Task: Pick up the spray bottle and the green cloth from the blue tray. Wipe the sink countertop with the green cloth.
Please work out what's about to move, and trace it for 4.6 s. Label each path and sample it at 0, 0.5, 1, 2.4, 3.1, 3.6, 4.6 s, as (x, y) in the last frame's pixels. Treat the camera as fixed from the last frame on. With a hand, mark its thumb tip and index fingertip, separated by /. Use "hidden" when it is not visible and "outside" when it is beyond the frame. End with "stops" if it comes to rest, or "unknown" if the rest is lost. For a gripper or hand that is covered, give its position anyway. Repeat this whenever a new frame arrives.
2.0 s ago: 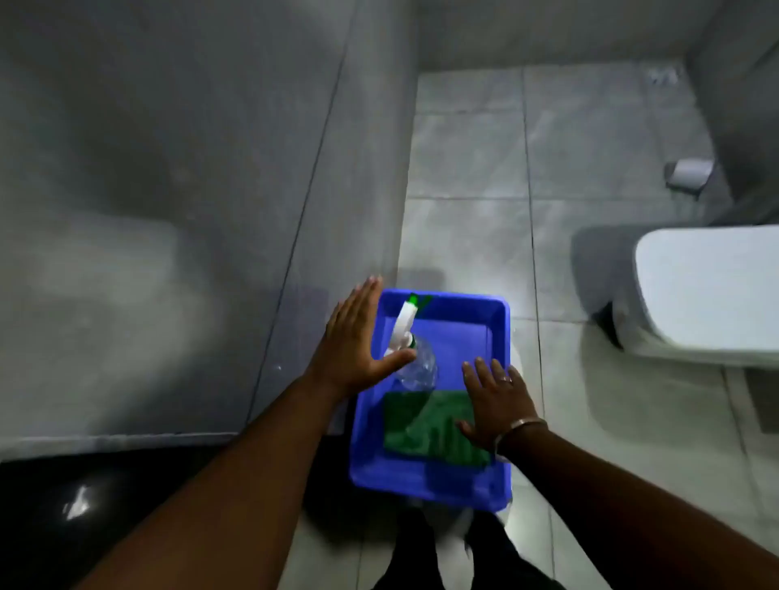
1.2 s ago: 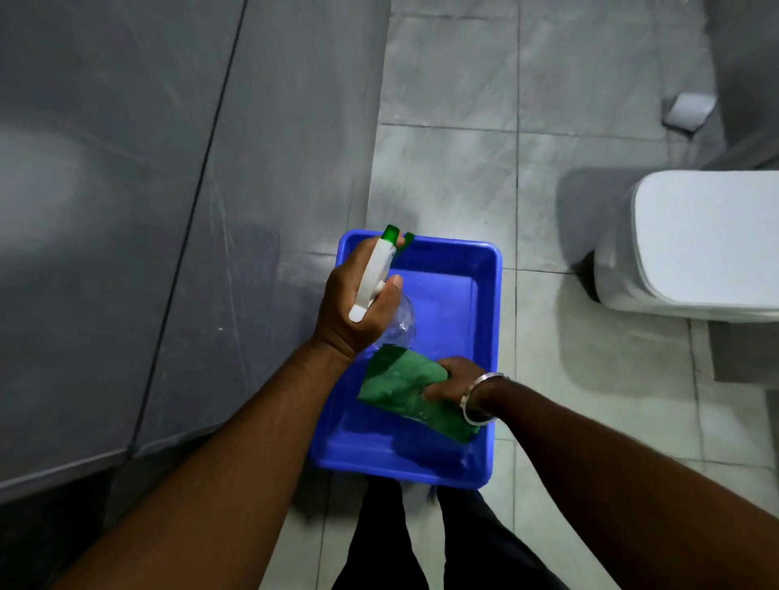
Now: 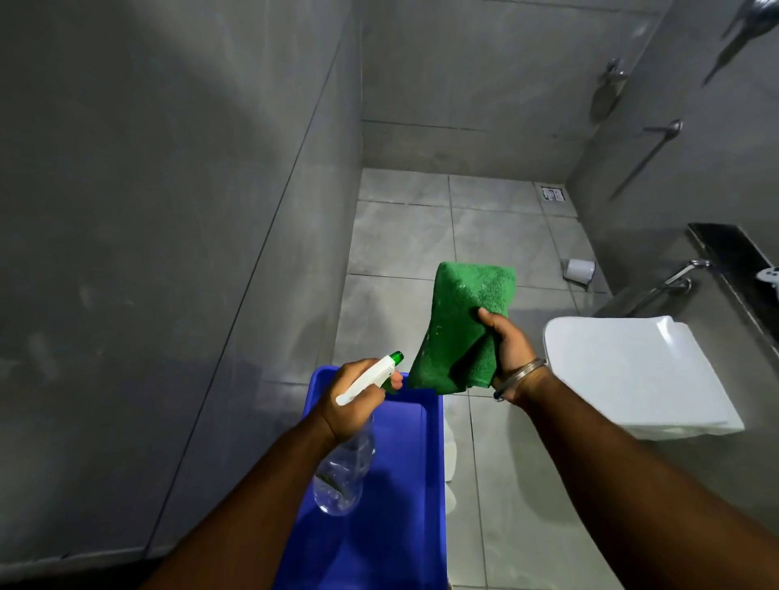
green cloth: (463, 328) (457, 355) (438, 421) outside outside outside outside
left hand: (377, 391)/(395, 381) (360, 390)/(375, 363) (352, 398)/(358, 378) outside outside outside outside
right hand: (473, 313)/(456, 314) (470, 334)/(450, 336) (449, 400)/(432, 401) outside outside outside outside

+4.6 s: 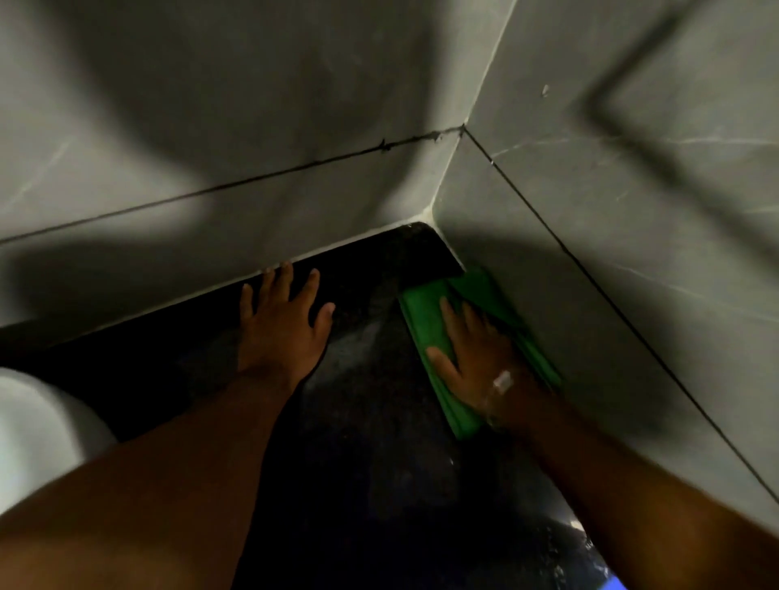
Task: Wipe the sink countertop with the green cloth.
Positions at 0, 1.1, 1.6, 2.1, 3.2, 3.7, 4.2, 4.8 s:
green cloth: (472, 347) (558, 479) (549, 500) (554, 523) outside outside outside outside
left hand: (327, 305)/(311, 271) (366, 496)/(318, 450) (365, 500)/(318, 449) (369, 520)/(324, 458) outside outside outside outside
right hand: (432, 354)/(449, 303) (543, 517)/(543, 453) (542, 556)/(533, 486) outside/(533, 532) outside outside outside outside

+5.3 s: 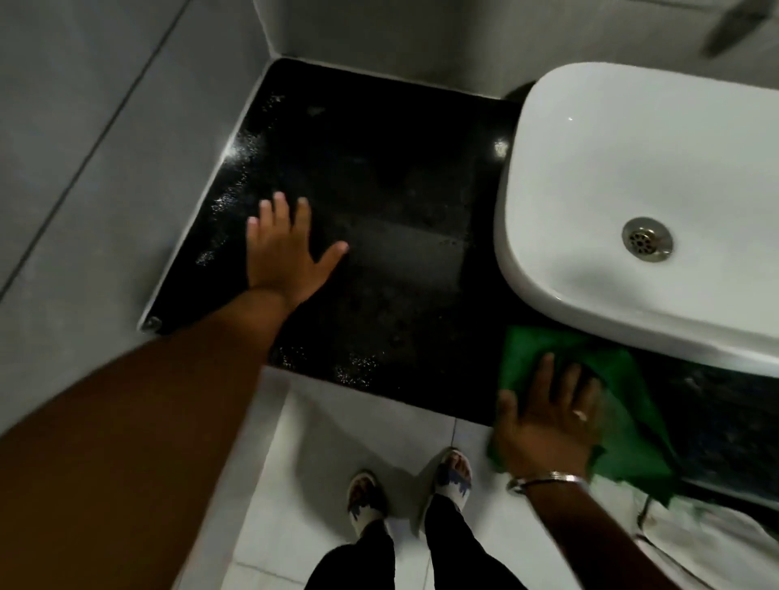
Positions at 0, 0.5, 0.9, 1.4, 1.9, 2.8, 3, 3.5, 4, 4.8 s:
green cloth: (578, 408) (370, 336) (366, 339) (361, 339) (312, 336) (290, 157) (243, 262) (309, 109) (256, 292) (297, 343)
left hand: (340, 244)/(301, 203) (286, 245)/(280, 211) (281, 231)/(276, 211) (400, 329)/(368, 281) (344, 329)/(314, 282) (307, 151)/(292, 110) (270, 242)/(252, 198) (326, 103)/(294, 60) (291, 284)/(261, 229) (328, 345)/(290, 293)
right hand: (505, 393)/(545, 363) (290, 335)/(315, 293) (409, 241)/(424, 208) (404, 229)/(415, 199) (391, 242)/(397, 204) (380, 238)/(395, 207) (377, 239)/(393, 208) (379, 242)/(393, 206) (375, 241)/(389, 204) (387, 251)/(387, 218)

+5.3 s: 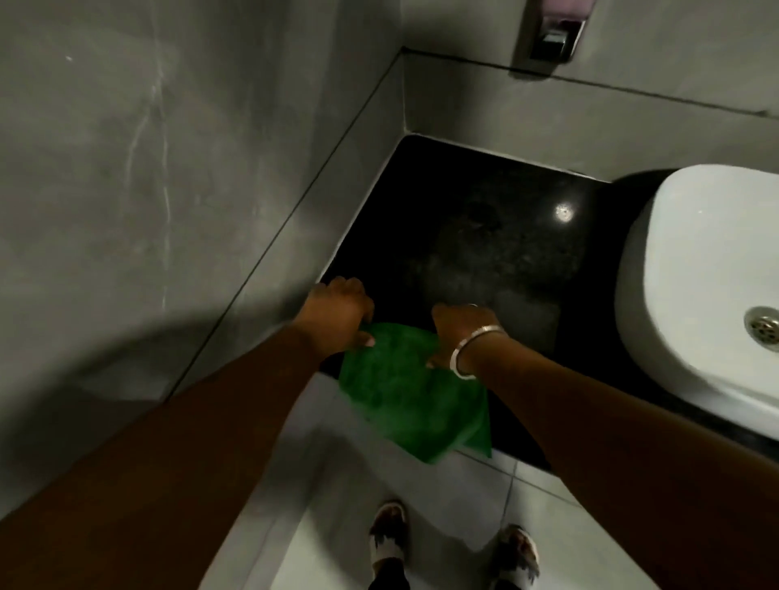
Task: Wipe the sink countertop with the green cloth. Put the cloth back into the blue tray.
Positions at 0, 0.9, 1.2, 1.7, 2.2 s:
green cloth: (411, 389) outside outside outside outside
left hand: (370, 340)/(366, 312) outside outside outside outside

